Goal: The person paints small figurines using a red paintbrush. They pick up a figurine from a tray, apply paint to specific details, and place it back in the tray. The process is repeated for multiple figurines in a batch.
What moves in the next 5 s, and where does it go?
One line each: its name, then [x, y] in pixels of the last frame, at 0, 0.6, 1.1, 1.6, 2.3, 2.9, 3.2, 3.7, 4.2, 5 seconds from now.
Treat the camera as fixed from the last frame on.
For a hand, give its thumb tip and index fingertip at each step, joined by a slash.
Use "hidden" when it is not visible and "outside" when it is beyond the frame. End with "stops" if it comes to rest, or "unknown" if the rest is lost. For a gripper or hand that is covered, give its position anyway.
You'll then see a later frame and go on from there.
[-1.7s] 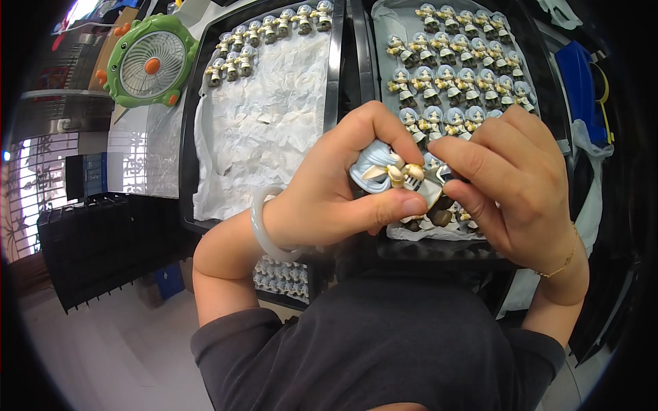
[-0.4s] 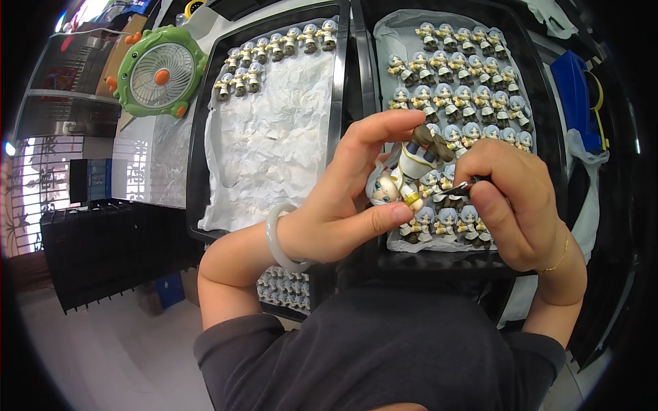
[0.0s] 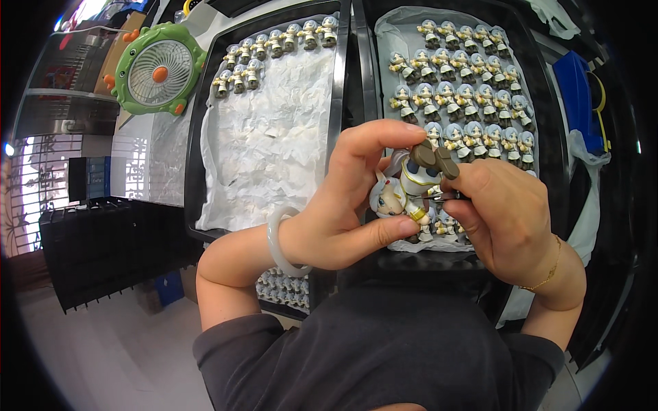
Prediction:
blue-haired figurine in white dress: [411, 183] [411, 179] [386, 182] [378, 162] [394, 185] [403, 190] [404, 186] [403, 186] [405, 183] [404, 179]
small metal nippers: [448, 196] [445, 189] hidden hidden [435, 201] [432, 202] [431, 201] [431, 201] [430, 200] [439, 194]
left hand: [413, 232]/[404, 117] [419, 227]/[399, 111] [387, 218]/[380, 130] [392, 203]/[364, 107] [406, 217]/[394, 139] [411, 215]/[405, 143] [408, 217]/[398, 133] [408, 221]/[401, 135] [412, 230]/[404, 129] [414, 234]/[411, 133]
right hand: [449, 204]/[447, 178] [450, 197]/[447, 176] [431, 209]/[431, 189] [415, 193]/[427, 186] [446, 213]/[445, 181] [441, 213]/[440, 175] [442, 209]/[437, 171] [443, 210]/[438, 173] [441, 209]/[438, 174] [447, 202]/[449, 174]

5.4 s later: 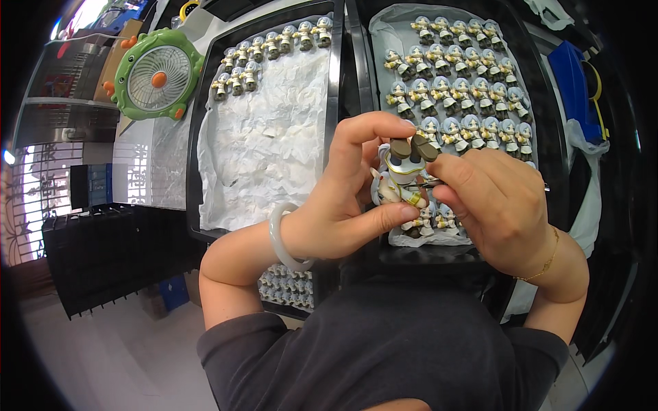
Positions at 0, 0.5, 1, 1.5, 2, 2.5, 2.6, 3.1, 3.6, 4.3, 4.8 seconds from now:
blue-haired figurine in white dress: [402, 173] [401, 174] [390, 164] [399, 165] [397, 157] [409, 161] [409, 162] [413, 175] [405, 206] stops
small metal nippers: [432, 182] [423, 183] hidden [545, 89] [629, 200] [503, 171] [533, 166] [588, 133] [594, 162] [601, 153] [529, 176]
red paintbrush: [567, 120] [567, 120] [567, 120] [541, 88] [603, 180] [505, 153] [527, 146] [557, 122] [551, 148] [564, 139] [449, 182]
left hand: [413, 222]/[405, 124] [407, 214]/[400, 121] [403, 190]/[391, 122] [415, 183]/[405, 122] [414, 190]/[412, 126] [424, 195]/[424, 131] [424, 195]/[424, 131] [401, 191]/[418, 171] [405, 204]/[421, 194] [402, 241]/[422, 176] [392, 239]/[416, 171]
right hand: [442, 190]/[439, 164] [438, 193]/[437, 171] [592, 59]/[596, 65] [550, 106]/[552, 103] [605, 171]/[593, 162] [484, 157]/[478, 151] [476, 158]/[472, 152] [563, 112]/[547, 102] [564, 145]/[547, 130] [570, 132]/[554, 126] [456, 166]/[465, 155]

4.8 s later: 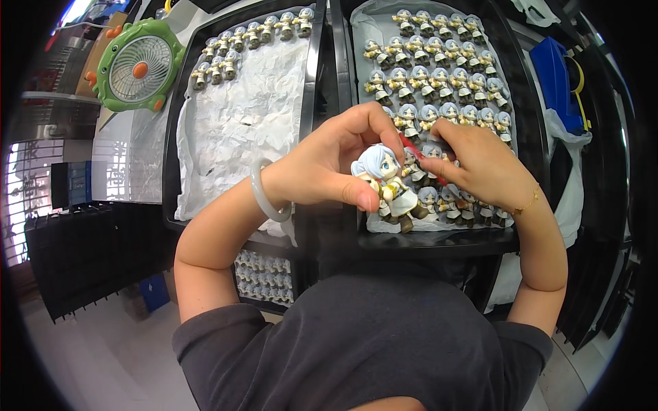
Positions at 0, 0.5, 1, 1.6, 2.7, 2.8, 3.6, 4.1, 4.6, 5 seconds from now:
blue-haired figurine in white dress: [388, 185] [391, 168] [393, 161] [394, 162] [392, 160] [392, 160] [392, 170] [391, 173] [376, 169] [374, 158]
small metal nippers: [511, 152] [431, 176] [426, 167] [424, 167] [412, 162] [412, 161] [439, 171] [425, 175] hidden hidden
red paintbrush: [429, 164] [422, 152] stops
left hand: [373, 212]/[395, 148] [392, 177]/[388, 140] [401, 170]/[385, 133] [403, 173]/[384, 136] [396, 171]/[380, 130] [399, 174]/[380, 130] [407, 193]/[397, 144] [406, 195]/[398, 148] [381, 192]/[379, 155] [378, 175]/[372, 142]
right hand: [435, 149]/[445, 139] [424, 186]/[436, 174] [419, 179]/[438, 175] [422, 177]/[439, 174] [419, 172]/[438, 174] [420, 171]/[438, 173] [437, 179]/[439, 166] [428, 185]/[439, 177] [410, 185]/[422, 180] [420, 149]/[421, 157]

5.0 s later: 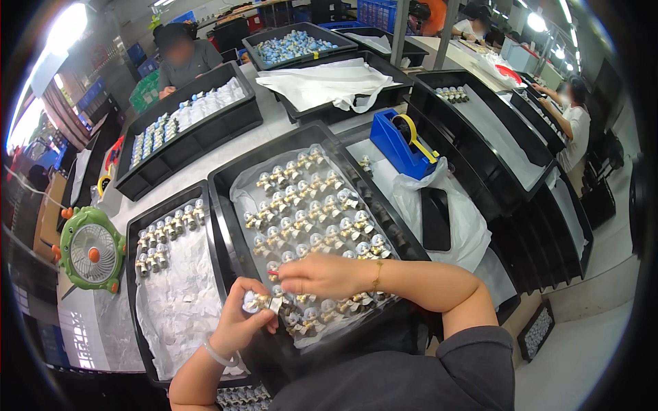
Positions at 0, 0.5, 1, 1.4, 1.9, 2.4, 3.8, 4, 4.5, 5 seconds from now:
blue-haired figurine in white dress: [264, 303] [267, 292] [328, 335] [303, 332] [262, 303] [264, 306] [262, 306] [263, 307] [263, 309] [267, 313]
small metal nippers: hidden hidden hidden [280, 253] [276, 256] [277, 266] [279, 271] [279, 270] [283, 287] [285, 298]
left hand: [271, 312]/[259, 294] [279, 304]/[272, 287] [332, 347]/[326, 329] [312, 342]/[301, 321] [272, 314]/[265, 296] [272, 314]/[265, 298] [269, 315]/[265, 298] [271, 316]/[264, 299] [270, 318]/[260, 302] [276, 322]/[262, 305]
right hand: [283, 287]/[293, 289] [288, 255]/[292, 256] [279, 258]/[275, 250] [284, 259]/[280, 257] [278, 261]/[273, 258] [284, 272]/[276, 265] [286, 276]/[278, 268] [285, 275]/[278, 267] [297, 284]/[276, 278] [303, 291]/[282, 285]

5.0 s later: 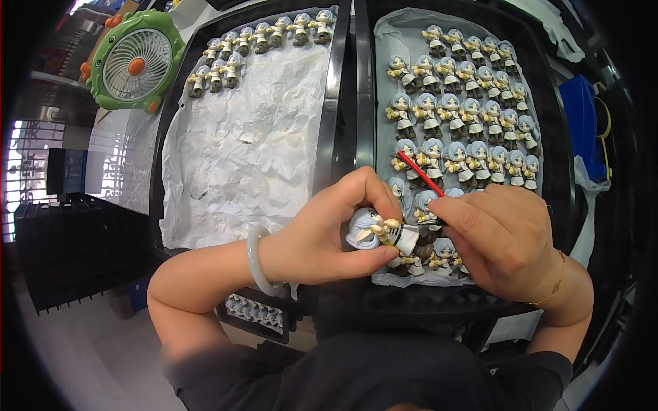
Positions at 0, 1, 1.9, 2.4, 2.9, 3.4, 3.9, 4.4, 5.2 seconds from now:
blue-haired figurine in white dress: [387, 234] [389, 239] stops
small metal nippers: [432, 226] [434, 224] [430, 229] [426, 230] [437, 222] [428, 231] [427, 232] [437, 226] [444, 208]
left hand: [391, 256]/[389, 218] [392, 263]/[390, 226] [391, 265]/[389, 225] [389, 268]/[389, 231] [389, 267]/[389, 231] [389, 267]/[389, 227] [391, 268]/[387, 233] [390, 268]/[390, 228] [390, 265]/[392, 228]
right hand: [460, 230]/[445, 207] [456, 232]/[439, 211] [464, 232]/[445, 208] [457, 236]/[437, 215] [463, 228]/[441, 208] [460, 232]/[443, 210] [459, 239]/[439, 218] [467, 232]/[446, 207] [458, 216]/[440, 204]

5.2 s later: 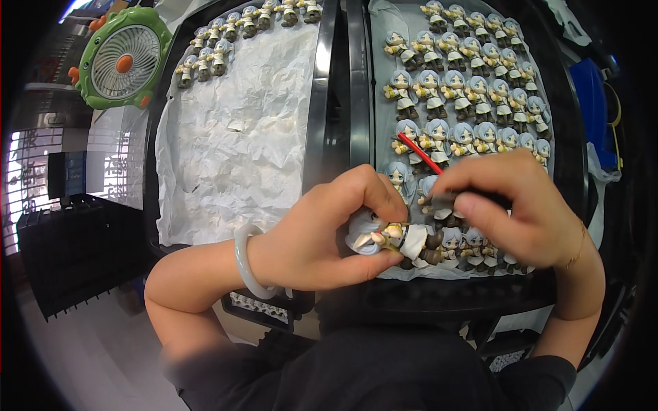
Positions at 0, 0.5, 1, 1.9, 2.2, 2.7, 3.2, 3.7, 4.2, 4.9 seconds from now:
blue-haired figurine in white dress: [392, 236] [256, 52] [236, 82] [233, 52] [240, 46] stops
small metal nippers: [452, 197] [459, 105] [428, 142] [423, 169] [417, 174] [417, 168] [422, 158] [446, 148] [446, 155] [442, 157]
blue-haired figurine in white dress: [400, 49] [400, 49] [400, 49] [400, 49] [400, 49] [399, 40] [396, 20] [403, 174] [415, 208] [407, 203]
left hand: [391, 260]/[394, 219] [270, 70]/[261, 41] [242, 100]/[240, 78] [239, 73]/[239, 37] [231, 70]/[234, 39] [390, 36]/[393, 31] [380, 9]/outside [384, 270]/[418, 44] [388, 255]/[452, 130] [382, 226]/[417, 139]
right hand: [468, 206]/[448, 192] [471, 110]/[452, 113] [444, 150]/[434, 145] [433, 177]/[421, 170] [431, 180]/[421, 174] [432, 174]/[425, 167] [441, 167]/[430, 156] [457, 155]/[448, 147] [456, 161]/[447, 154] [456, 162]/[447, 158]

